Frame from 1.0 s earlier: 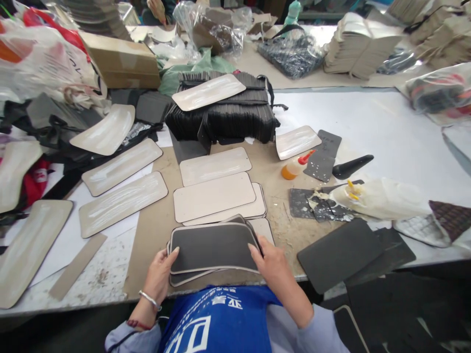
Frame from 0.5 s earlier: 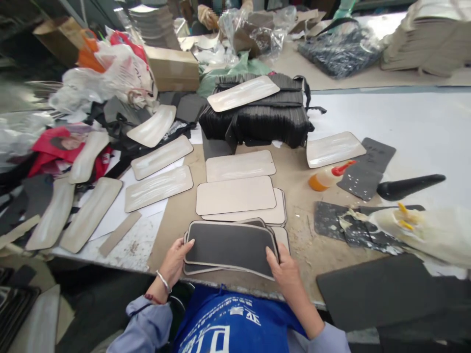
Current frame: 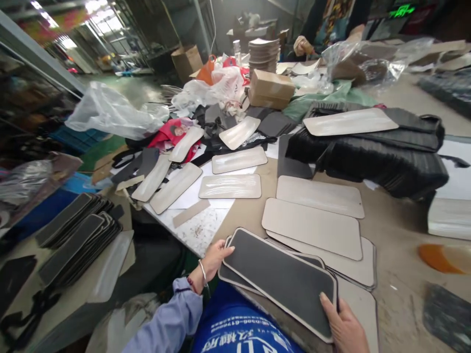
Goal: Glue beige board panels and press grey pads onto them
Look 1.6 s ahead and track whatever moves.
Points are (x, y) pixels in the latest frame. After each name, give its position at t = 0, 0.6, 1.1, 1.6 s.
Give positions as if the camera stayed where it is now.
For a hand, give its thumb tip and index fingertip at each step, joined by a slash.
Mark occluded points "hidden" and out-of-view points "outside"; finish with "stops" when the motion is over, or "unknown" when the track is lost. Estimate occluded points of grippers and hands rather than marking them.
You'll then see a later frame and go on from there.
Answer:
stack of grey-padded beige panels: (278, 279) (200, 228) (209, 227) (209, 227)
glue-coated beige panel: (230, 186) (230, 186) (230, 186) (220, 185)
left hand: (235, 248)/(232, 246) (174, 217)/(174, 216) (193, 197)/(193, 196) unknown
right hand: (312, 291)/(309, 285) (231, 230)/(232, 231) (251, 215)/(251, 213) (256, 192)/(256, 192)

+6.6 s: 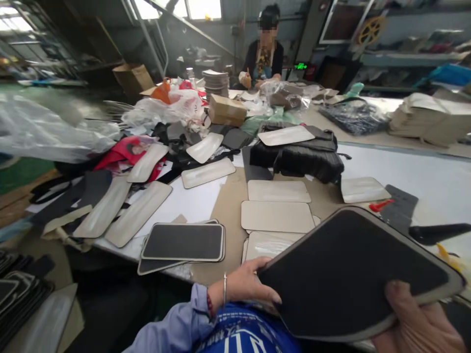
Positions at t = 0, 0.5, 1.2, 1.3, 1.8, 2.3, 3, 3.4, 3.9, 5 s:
beige panel with grey pad: (357, 275) (201, 234) (189, 242) (189, 242) (189, 242) (180, 244) stops
left hand: (280, 306)/(280, 270) (155, 241)/(158, 241) (155, 240)/(155, 238) (155, 240)/(155, 238) (152, 242)/(151, 244) (142, 238)/(144, 242) (148, 239)/(151, 237) (147, 237)/(150, 236) (149, 236)/(151, 234) (148, 235)/(151, 231)
right hand: (385, 289)/(398, 267) (219, 222)/(227, 220) (222, 238)/(225, 244) (222, 237)/(225, 243) (217, 237)/(225, 243) (206, 244)/(217, 250) (207, 248)/(214, 257) (206, 249)/(216, 257) (204, 248)/(215, 256) (220, 248)/(218, 256)

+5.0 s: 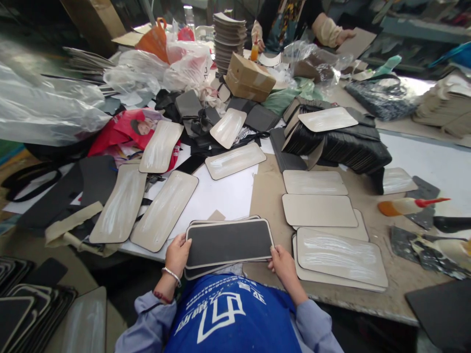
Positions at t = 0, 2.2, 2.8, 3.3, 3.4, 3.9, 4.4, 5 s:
beige panel with grey pad: (229, 243) (258, 237) stops
dark grey pad: hidden (467, 313) (470, 313) outside outside outside (372, 276) (346, 258)
left hand: (192, 238)/(192, 232) (321, 275)/(298, 270) (385, 290)/(358, 287) (466, 336)/(444, 328) outside outside (337, 262)/(327, 270) (307, 242)/(305, 251)
right hand: (272, 248)/(272, 256) (427, 326)/(422, 314) (434, 322)/(431, 326) outside outside outside (412, 291)/(411, 300) (385, 276)/(387, 286)

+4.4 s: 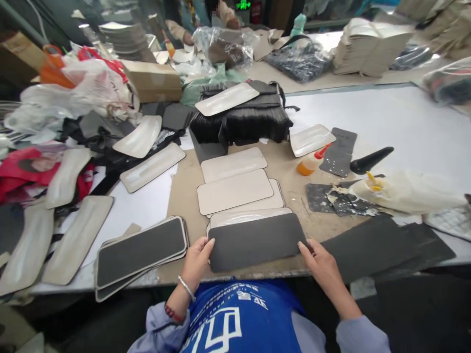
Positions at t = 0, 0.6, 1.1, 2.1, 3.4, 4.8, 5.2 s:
glue-coated beige panel: (250, 215) (250, 215) (250, 215) (250, 215) (238, 231) (197, 240) (152, 246)
dark grey pad: (257, 242) (253, 230) (251, 231) (252, 231) (248, 232) (208, 237) (166, 243)
left hand: (216, 240)/(213, 250) (214, 227)/(212, 236) (215, 227)/(213, 235) (217, 226)/(214, 235) (204, 223)/(206, 224) (156, 241)/(159, 241) (108, 258)/(113, 258)
right hand: (300, 244)/(305, 252) (291, 235)/(295, 244) (291, 236)/(297, 245) (293, 236)/(299, 245) (283, 229)/(285, 232) (235, 231)/(240, 229) (188, 231)/(197, 231)

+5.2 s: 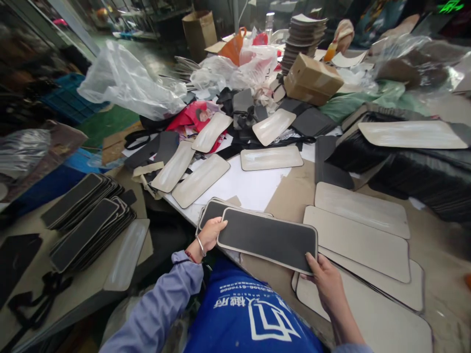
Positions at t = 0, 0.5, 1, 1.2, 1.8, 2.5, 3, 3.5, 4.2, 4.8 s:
glue-coated beige panel: (267, 240) (245, 229) (239, 227) (236, 226) hidden hidden hidden hidden hidden hidden
dark grey pad: (267, 240) (247, 232) (238, 224) (234, 221) stops
glue-coated beige panel: (361, 208) (361, 208) (361, 208) (361, 208) (361, 208) (355, 205) (380, 220) (359, 306) (364, 304) (364, 304)
left hand: (231, 223)/(230, 223) (215, 212)/(216, 212) unknown
right hand: (306, 255)/(302, 254) (280, 241)/(281, 247) (288, 247)/(288, 254) (323, 255)/(319, 260) (423, 242)/(415, 238) (406, 231)/(404, 230) (464, 256)/(462, 260) outside outside unknown

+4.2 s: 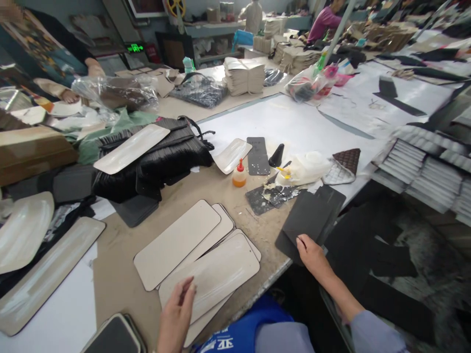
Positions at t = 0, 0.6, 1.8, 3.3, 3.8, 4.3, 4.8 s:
dark grey pad: (302, 226) (313, 236) (220, 271) (218, 270) (225, 266) (222, 267) (221, 270)
left hand: (197, 286)/(195, 281) (331, 258)/(323, 241) (155, 319)/(152, 335) (170, 302)/(163, 316) (169, 304)/(160, 310) stops
right hand: (298, 241)/(295, 242) (329, 280)/(319, 268) (243, 268)/(254, 274) (249, 253)/(253, 257) stops

